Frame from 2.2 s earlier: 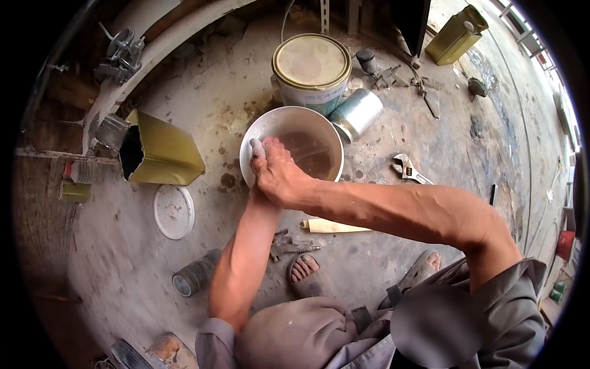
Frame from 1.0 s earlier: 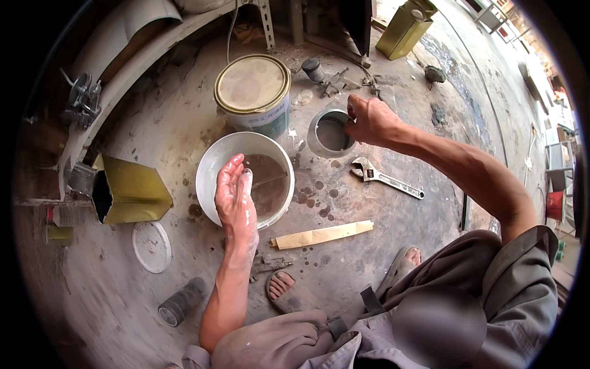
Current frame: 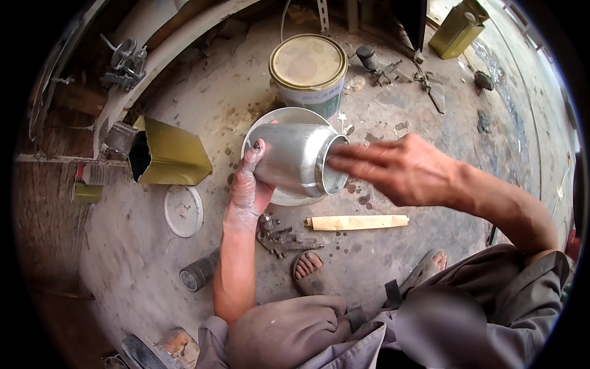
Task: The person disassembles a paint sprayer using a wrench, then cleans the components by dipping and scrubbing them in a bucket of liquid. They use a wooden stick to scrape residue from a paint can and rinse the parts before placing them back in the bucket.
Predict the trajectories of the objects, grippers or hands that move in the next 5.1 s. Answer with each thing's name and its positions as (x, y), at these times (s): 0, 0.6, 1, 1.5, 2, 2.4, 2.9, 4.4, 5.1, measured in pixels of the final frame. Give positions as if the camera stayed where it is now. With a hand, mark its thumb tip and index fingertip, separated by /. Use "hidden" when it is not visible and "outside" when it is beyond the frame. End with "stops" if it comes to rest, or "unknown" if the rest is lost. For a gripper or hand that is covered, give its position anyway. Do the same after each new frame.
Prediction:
silver metal sprayer cup: (297, 160) (297, 167) (294, 162) (279, 157) (283, 164) (282, 163) (283, 161) (270, 165) (275, 151)
left hand: (256, 141)/(272, 125) (263, 145)/(276, 128) (257, 143)/(273, 125) (241, 144)/(256, 122) (246, 150)/(261, 124) (243, 153)/(250, 123) (242, 155)/(248, 119) (221, 158)/(244, 125) (226, 162)/(244, 127)
right hand: (370, 168)/(338, 154) (352, 192)/(330, 181) (345, 201)/(322, 185) (339, 206)/(307, 200) (324, 226)/(304, 212) (338, 215)/(323, 202) (324, 219)/(313, 194) (324, 213)/(311, 200) (331, 183)/(325, 179)

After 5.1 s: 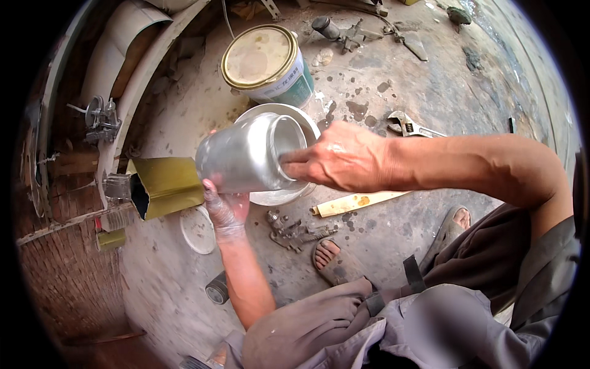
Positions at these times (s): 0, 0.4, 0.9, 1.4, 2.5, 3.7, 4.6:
silver metal sprayer cup: (251, 155) (242, 151) (248, 158) (244, 162) (228, 179) (215, 176) (230, 171)
left hand: (202, 183)/(217, 140) (202, 177)/(215, 145) (202, 181)/(217, 145) (197, 184)/(213, 148) (181, 201)/(196, 162) (176, 203)/(189, 166) (188, 191)/(207, 161)
right hand: (313, 172)/(307, 169) (314, 158)/(288, 149) (314, 181)/(291, 171) (307, 191)/(272, 178) (299, 152)/(297, 150) (290, 144)/(288, 142) (286, 211)/(288, 192)

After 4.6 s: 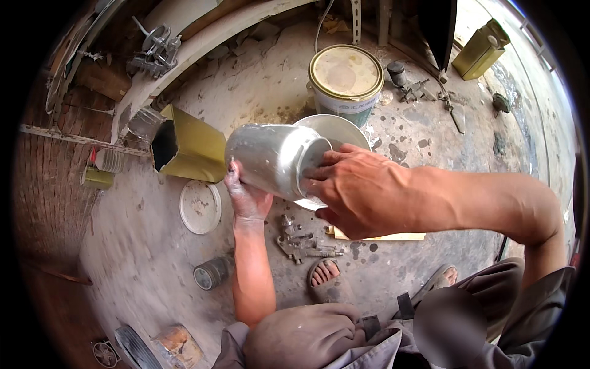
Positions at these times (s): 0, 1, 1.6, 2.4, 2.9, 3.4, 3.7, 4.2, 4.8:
silver metal sprayer cup: (277, 161) (277, 146) (288, 153) (292, 150) (281, 152) (274, 185) (270, 165) (230, 166) (287, 187)
open white plastic bucket: (330, 157) (330, 157) (330, 157) (330, 157) (330, 157) (330, 157) (330, 157) (321, 164) (373, 176)
left hand: (231, 162)/(254, 142) (239, 162)/(249, 138) (255, 169)/(254, 134) (271, 170)/(249, 134) (238, 164)/(251, 139) (213, 179)/(251, 136) (205, 173)/(236, 142) (207, 183)/(231, 146) (252, 190)/(278, 174)
right hand: (333, 218)/(336, 201) (325, 157)/(324, 166) (334, 141)/(337, 150) (335, 126)/(343, 152) (327, 171)/(321, 157) (333, 228)/(312, 208) (332, 219)/(309, 200) (359, 163)/(370, 164) (425, 156)/(425, 152)

